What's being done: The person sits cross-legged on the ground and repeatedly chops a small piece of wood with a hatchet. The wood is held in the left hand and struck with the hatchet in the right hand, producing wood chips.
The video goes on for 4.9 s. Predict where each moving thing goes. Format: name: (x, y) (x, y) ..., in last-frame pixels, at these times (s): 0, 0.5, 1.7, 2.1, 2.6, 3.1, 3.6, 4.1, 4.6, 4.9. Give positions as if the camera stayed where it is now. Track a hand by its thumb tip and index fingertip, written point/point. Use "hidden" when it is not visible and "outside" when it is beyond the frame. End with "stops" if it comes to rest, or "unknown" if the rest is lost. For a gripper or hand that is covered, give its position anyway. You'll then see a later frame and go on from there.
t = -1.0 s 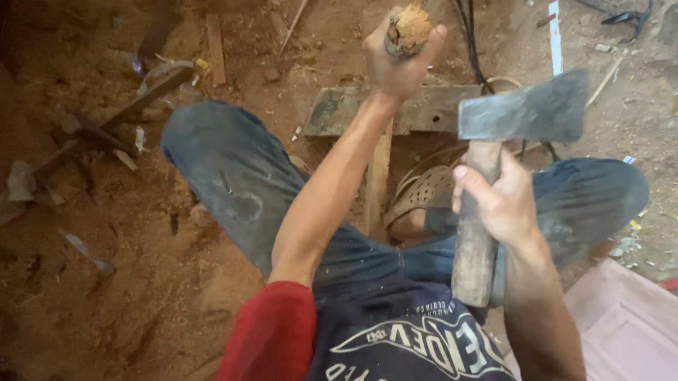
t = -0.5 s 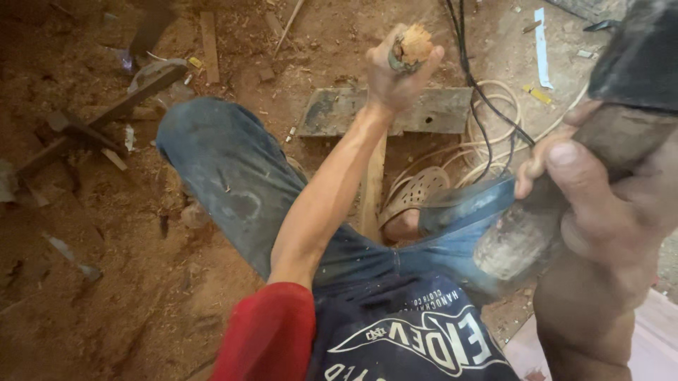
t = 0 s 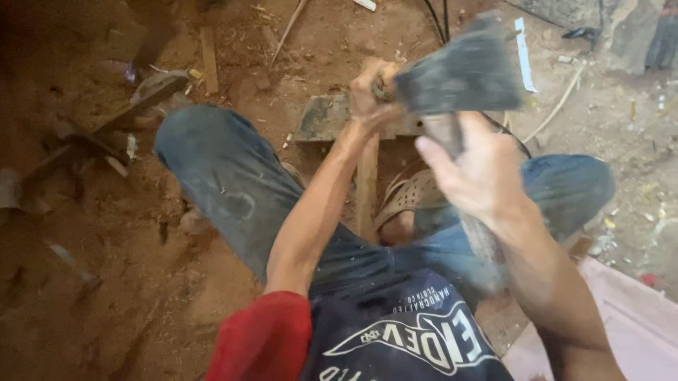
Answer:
hatchet with wooden handle: (453, 132) (458, 127) (434, 126) (423, 126) (428, 129) (423, 134) (442, 144) (538, 165) (529, 158) (434, 182)
chisel with frayed wooden handle: (381, 90) (383, 69) (390, 48) (392, 68) (387, 36) (385, 56) (383, 79) (386, 125) (378, 132) (374, 140)
left hand: (414, 85)/(403, 69) (414, 45)/(399, 40) (406, 53)/(402, 50) (411, 41)/(400, 38) (405, 55)/(399, 60) unknown
right hand: (432, 146)/(448, 116) (437, 133)/(452, 113) (414, 121)/(425, 124) (410, 129)/(424, 130) (414, 123)/(423, 133) (412, 132)/(420, 134) (423, 124)/(420, 132) (480, 174)/(488, 154) (459, 181)/(474, 164) (417, 181)/(439, 163)

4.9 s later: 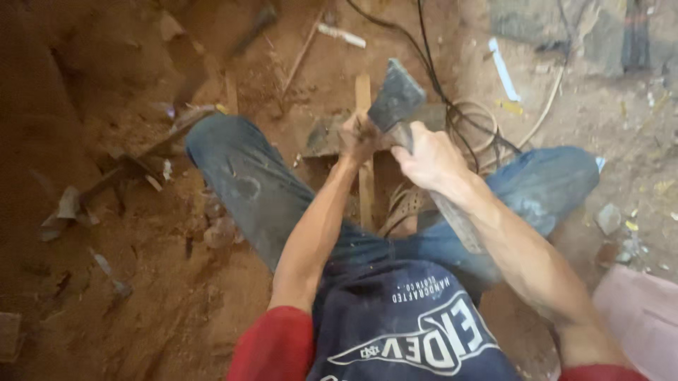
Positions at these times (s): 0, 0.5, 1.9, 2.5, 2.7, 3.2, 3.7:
hatchet with wooden handle: (411, 143) (405, 150) (420, 148) (500, 62) (417, 85) (406, 90) (416, 77)
chisel with frayed wooden handle: (363, 129) (361, 123) hidden (385, 65) (376, 75) (365, 90) (369, 67)
right hand: (395, 141)/(414, 127) (392, 144)/(406, 126) (404, 142)/(407, 141) (472, 59)/(485, 46) (405, 88)/(419, 77) (388, 89)/(405, 71) (396, 39)/(409, 40)

